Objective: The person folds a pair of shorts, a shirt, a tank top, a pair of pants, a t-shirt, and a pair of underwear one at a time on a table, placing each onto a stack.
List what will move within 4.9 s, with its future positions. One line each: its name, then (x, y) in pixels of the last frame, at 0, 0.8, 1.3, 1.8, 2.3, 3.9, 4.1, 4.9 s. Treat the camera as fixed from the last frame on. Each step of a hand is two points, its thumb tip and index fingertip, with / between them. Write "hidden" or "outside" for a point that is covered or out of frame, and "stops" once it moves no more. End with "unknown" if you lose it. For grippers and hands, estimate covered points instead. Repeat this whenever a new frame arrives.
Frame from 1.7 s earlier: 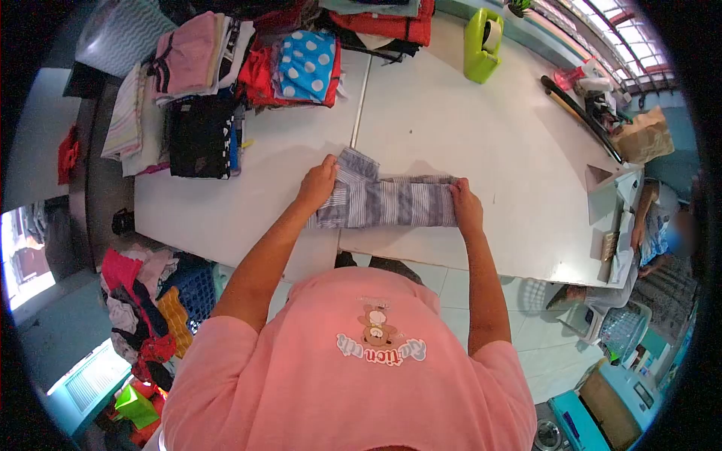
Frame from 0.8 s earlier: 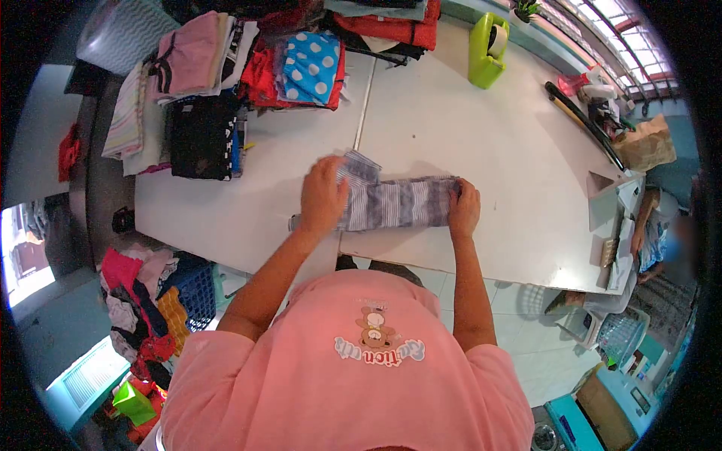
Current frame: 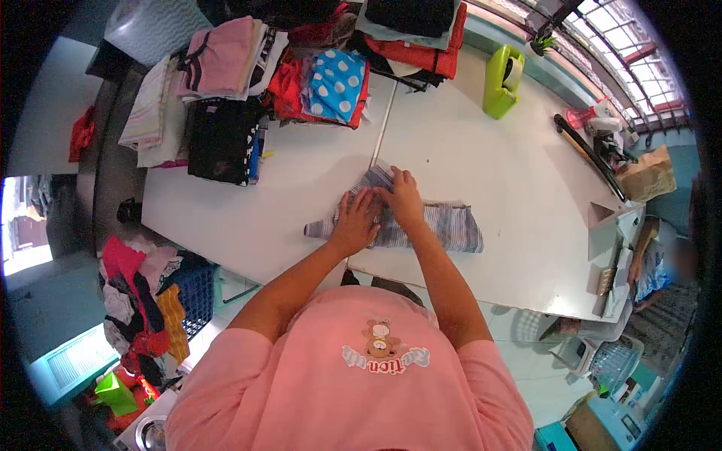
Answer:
grey-blue striped shirt: (393, 223) (390, 222) (391, 221) (399, 220) (405, 220) (362, 213) (357, 215) (341, 221)
left hand: (376, 224)/(381, 200) (356, 201)/(351, 185) (360, 199)/(351, 182) (349, 186)/(348, 187) (388, 224)/(382, 199) (391, 242)/(395, 226) (388, 245)/(391, 223) (323, 245)/(311, 231)
right hand: (381, 189)/(394, 169) (382, 187)/(393, 178) (387, 182)/(396, 171) (380, 206)/(377, 195) (392, 223)/(391, 207) (346, 234)/(342, 224) (376, 227)/(372, 217) (358, 237)/(349, 217)

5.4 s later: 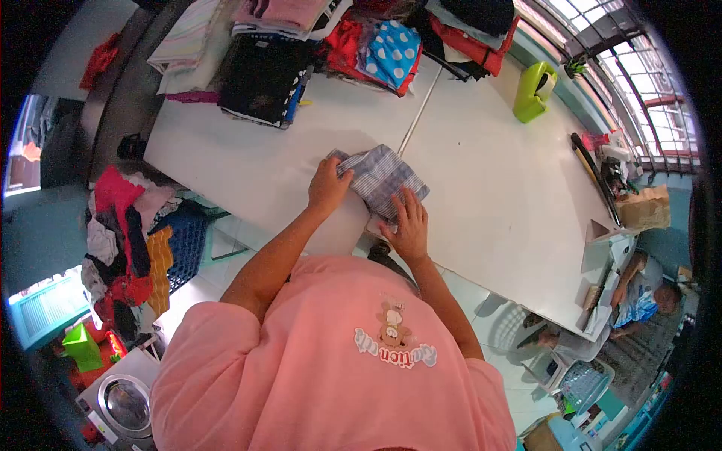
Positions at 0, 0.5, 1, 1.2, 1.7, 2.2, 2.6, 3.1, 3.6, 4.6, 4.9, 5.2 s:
grey-blue striped shirt: (384, 179) (377, 172) (374, 170) (316, 104) (263, 83) (258, 75) (267, 79) (268, 78) (261, 74) (249, 77) stops
bundle of mixed clothes: (122, 289) (122, 289) (122, 289) (122, 289) (122, 289) (122, 289) (122, 289) (122, 289) (122, 289) (122, 289) (116, 282) (118, 269)
left hand: (351, 172)/(337, 164) (338, 172)/(328, 163) (321, 163)/(314, 157) (245, 111)/(239, 103) (210, 90)/(204, 83) (224, 82)/(224, 71) (258, 86)/(256, 69) (256, 84)/(248, 69) (228, 84)/(214, 69) (112, 311)/(100, 327) (117, 302)/(98, 316) (113, 286)/(94, 293)
right hand: (387, 220)/(393, 195) (382, 208)/(385, 188) (384, 183)/(394, 176) (332, 121)/(353, 106) (275, 83)/(297, 60) (264, 86)/(264, 74) (251, 94)/(256, 69) (256, 91)/(260, 68) unknown

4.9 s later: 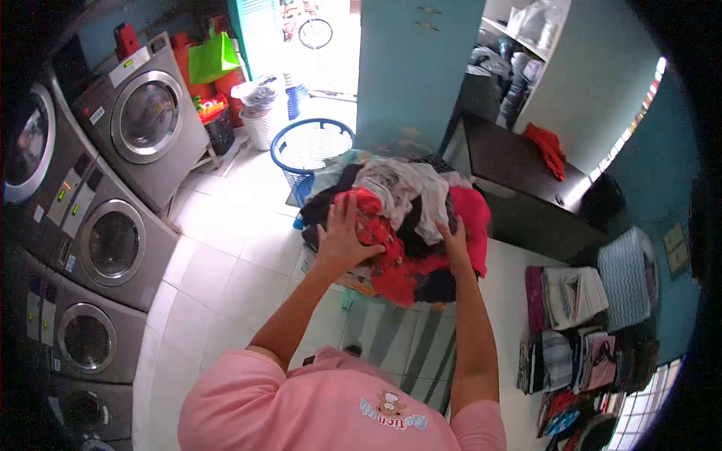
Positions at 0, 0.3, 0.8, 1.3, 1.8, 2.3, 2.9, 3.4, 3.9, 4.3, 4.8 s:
bundle of mixed clothes: (384, 225) (391, 222) (453, 172) (598, 314) (538, 446) (498, 444) (495, 436) (503, 450) stops
white shorts with pink stripes: (429, 201) (426, 191) (509, 155) (560, 355) outside outside outside outside outside outside outside
pale pink patterned tank top: (386, 187) (386, 182) (460, 112) (522, 284) (529, 388) (523, 437) stops
left hand: (381, 249)/(348, 194) (391, 234)/(380, 191) (452, 180)/(452, 139) (570, 361)/(611, 347) outside (496, 437)/(509, 436) (485, 442)/(495, 442) outside outside outside outside
right hand: (437, 220)/(457, 215) (417, 220)/(419, 215) (505, 184)/(495, 176) (599, 377)/(599, 355) outside outside outside unknown

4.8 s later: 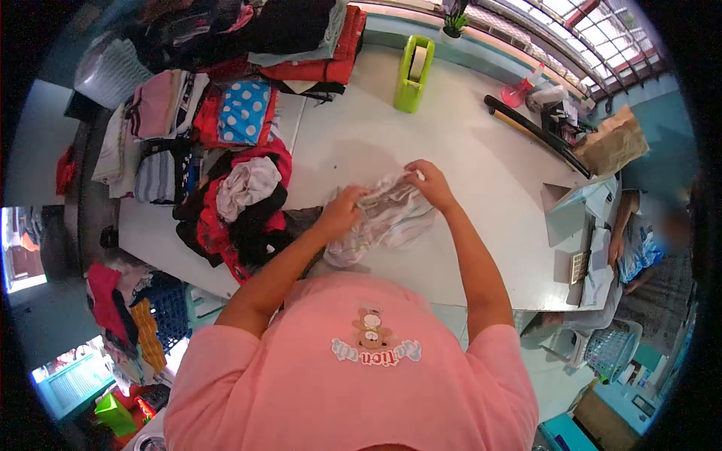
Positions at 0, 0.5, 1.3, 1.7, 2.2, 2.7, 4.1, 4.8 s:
white shorts with pink stripes: (381, 216) (375, 163) (396, 146) (360, 135) (342, 127) (365, 136) (390, 149) (385, 200)
left hand: (360, 213)/(367, 194) (339, 161)/(347, 148) (351, 124)/(356, 101) (314, 100)/(318, 85) (262, 110)/(253, 93) (290, 119)/(284, 102) (358, 153)/(351, 130) (350, 223)/(347, 208)
right hand: (409, 177)/(408, 169) (440, 133)/(431, 130) (485, 115)/(470, 103) (436, 127)/(435, 123) (460, 128)/(464, 112) (445, 128)/(446, 122) (422, 165)/(422, 140) (401, 224)/(403, 216)

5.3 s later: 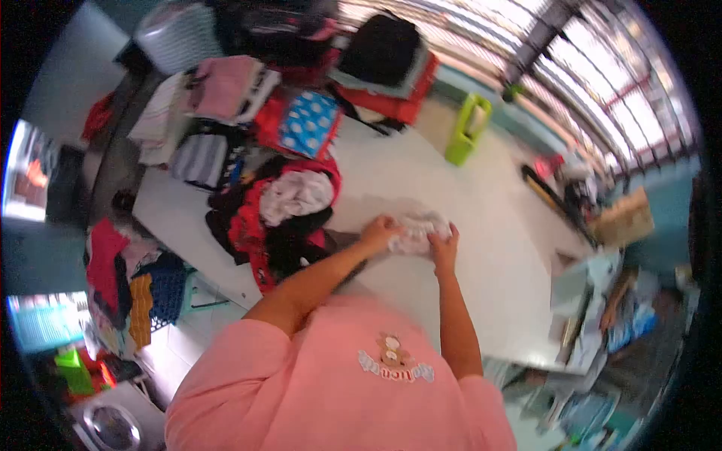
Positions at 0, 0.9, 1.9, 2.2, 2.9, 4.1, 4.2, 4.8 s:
white shorts with pink stripes: (415, 233) (309, 102) (311, 116) stops
pale pink patterned tank top: (296, 196) (296, 196) (303, 184) (378, 237) (399, 245) (420, 241) stops
left hand: (405, 231)/(391, 222) (300, 128)/(290, 127) (279, 204)/(274, 196) (379, 305)/(380, 296) (361, 210)/(358, 205) (356, 214)/(359, 209) (359, 208)/(361, 202) (383, 210)/(380, 206)
right hand: (431, 234)/(449, 221) (289, 113)/(290, 94) (343, 181)/(342, 175) (433, 264)/(430, 260) (437, 267)/(441, 267) (458, 243)/(456, 237) (450, 224)/(447, 217) (424, 219)/(421, 211)

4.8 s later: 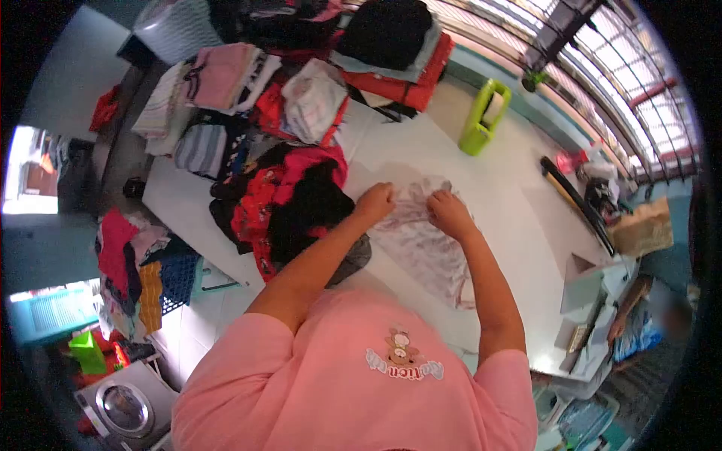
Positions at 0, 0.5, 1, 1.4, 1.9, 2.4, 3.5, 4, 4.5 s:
pale pink patterned tank top: (423, 237) (443, 205) (517, 133) (488, 167) hidden (489, 238) (444, 257) (447, 240) (437, 237)
left hand: (391, 202)/(387, 198) (361, 130)/(365, 129) (334, 30)/(321, 13) (367, 69)/(371, 60) outside (380, 108)/(387, 97) (366, 266)/(368, 255) (398, 204)/(401, 189) (395, 244)/(393, 240)
right hand: (433, 214)/(431, 206) (539, 224)/(532, 200) (632, 186)/(635, 179) (605, 167)/(606, 160) (647, 192)/(659, 192) (612, 229)/(610, 219) (483, 313)/(485, 307) (506, 263)/(518, 255) (472, 285)/(477, 277)

